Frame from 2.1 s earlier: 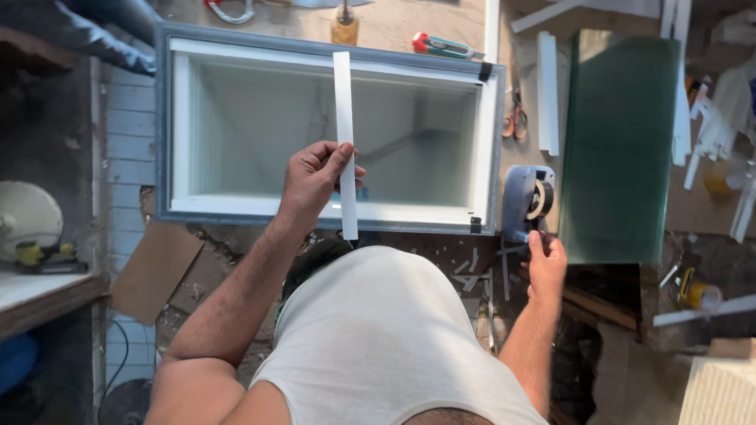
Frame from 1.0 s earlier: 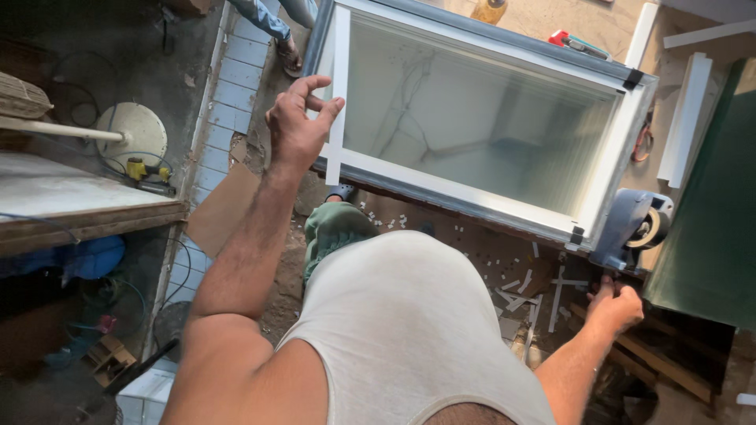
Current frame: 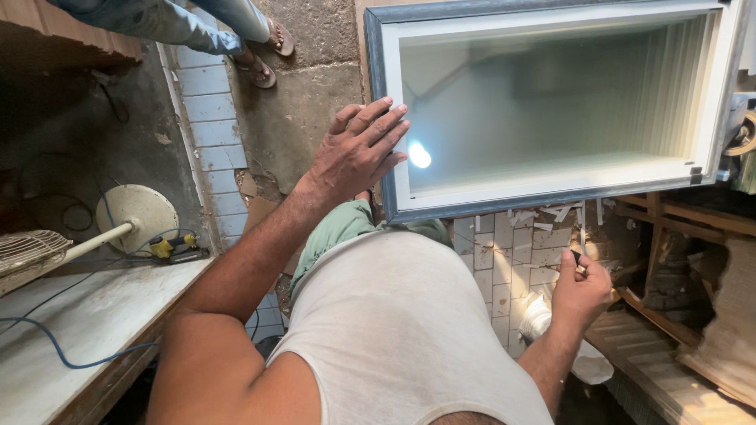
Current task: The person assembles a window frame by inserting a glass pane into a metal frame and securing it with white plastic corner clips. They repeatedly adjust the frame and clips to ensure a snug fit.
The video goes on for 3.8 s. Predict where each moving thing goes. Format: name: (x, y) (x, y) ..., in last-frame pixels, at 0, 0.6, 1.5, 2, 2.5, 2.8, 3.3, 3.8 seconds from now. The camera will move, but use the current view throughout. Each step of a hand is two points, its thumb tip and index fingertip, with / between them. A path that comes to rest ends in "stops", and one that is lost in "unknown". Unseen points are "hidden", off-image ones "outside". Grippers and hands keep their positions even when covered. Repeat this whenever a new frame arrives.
white plastic strip: (396, 116) (400, 133) (410, 120) (406, 111) stops
piece of black tape: (576, 257) (436, 226) (425, 208) stops
left hand: (403, 158)/(403, 125) (406, 185)/(405, 129) (415, 185)/(416, 126) (412, 183)/(414, 126) (413, 176)/(378, 111) (376, 166)/(391, 148) (388, 223)/(392, 191) (388, 248)/(397, 223)
right hand: (568, 252)/(576, 257) (441, 218)/(447, 194) (423, 202)/(439, 192) (418, 212)/(443, 206) (538, 192)/(562, 184) (753, 176)/outside outside/(755, 161) outside/(754, 179)

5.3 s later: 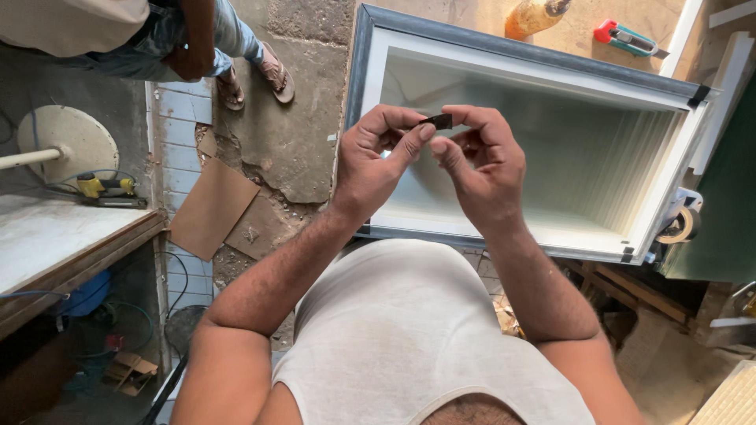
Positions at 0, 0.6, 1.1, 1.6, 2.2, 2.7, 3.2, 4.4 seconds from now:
piece of black tape: (437, 122) (399, 44) (393, 35) stops
glazed metal frame with white strips: (526, 148) (526, 148) (526, 148) (526, 148) (526, 148) (527, 162) (523, 162) (542, 168)
left hand: (429, 133)/(424, 125) (429, 126)/(398, 67) (437, 118)/(394, 45) (432, 119)/(396, 58) (426, 119)/(397, 54) (404, 136)/(373, 68) (392, 224)/(360, 165) (303, 236)/(310, 174)
right hand: (433, 146)/(447, 112) (405, 32)/(415, 39) (392, 29)/(405, 24) (383, 40)/(413, 13) (385, 71)/(394, 23) (535, 172)/(555, 120) (655, 267)/(639, 252) (622, 267)/(655, 256)

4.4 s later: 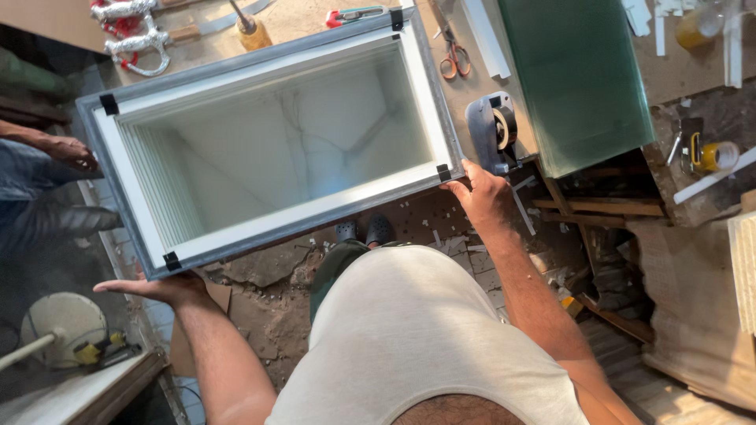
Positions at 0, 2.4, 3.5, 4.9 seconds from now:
grey metal frame: hidden (428, 121) (277, 134) (288, 141)
left hand: (86, 291)/(122, 242) (168, 266)/(126, 236) (166, 275)/(144, 265) (311, 327)/(265, 318)
right hand: (445, 186)/(466, 161) (689, 140)/(701, 133) (445, 177)/(454, 164) (669, 124)/(635, 120)

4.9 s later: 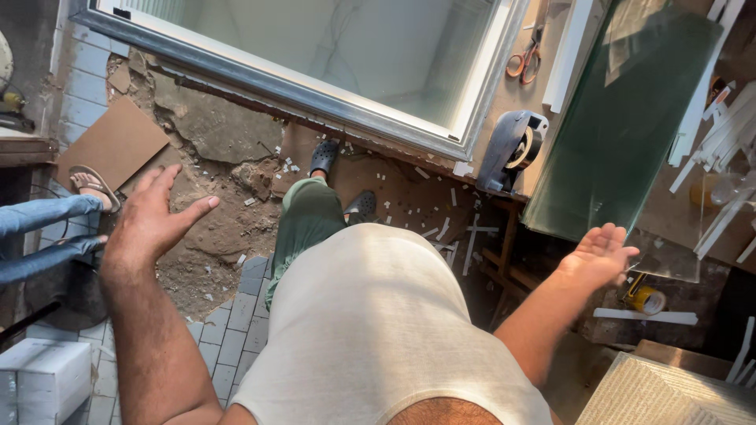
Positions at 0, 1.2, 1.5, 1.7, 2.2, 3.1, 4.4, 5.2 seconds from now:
grey metal frame: (325, 24) (325, 24) (325, 24) (325, 24) (325, 24) (312, 3) outside outside
clear glass pane: (656, 148) outside outside outside outside outside stops
left hand: (216, 202)/(173, 162) outside outside outside outside outside outside outside
right hand: (653, 243)/(627, 223) (478, 88)/(494, 73) (467, 95)/(481, 77) (470, 92)/(483, 74) (463, 89)/(482, 63) (430, 133)/(473, 111) (440, 147)/(447, 139) (440, 144)/(447, 134)

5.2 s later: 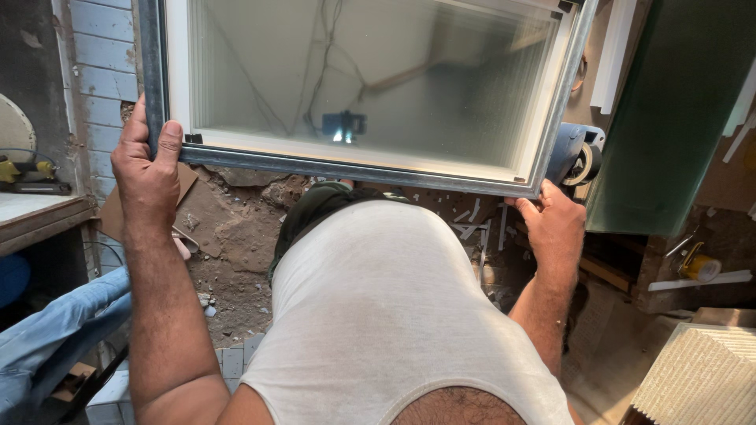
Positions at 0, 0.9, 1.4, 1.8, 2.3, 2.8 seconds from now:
grey metal frame: (360, 73) (356, 75) (358, 76) (368, 70) (402, 64) (402, 64)
left hand: (175, 124)/(156, 93) (164, 126)/(144, 95) (127, 128)/(134, 93) (85, 164)/(132, 92) (132, 176)/(173, 134) (201, 222)/(225, 200)
right hand: (518, 198)/(523, 186) (519, 191)/(525, 188) (502, 204)/(519, 183) (526, 197)/(531, 187) (591, 136)/(598, 125) (607, 99)/(562, 61)

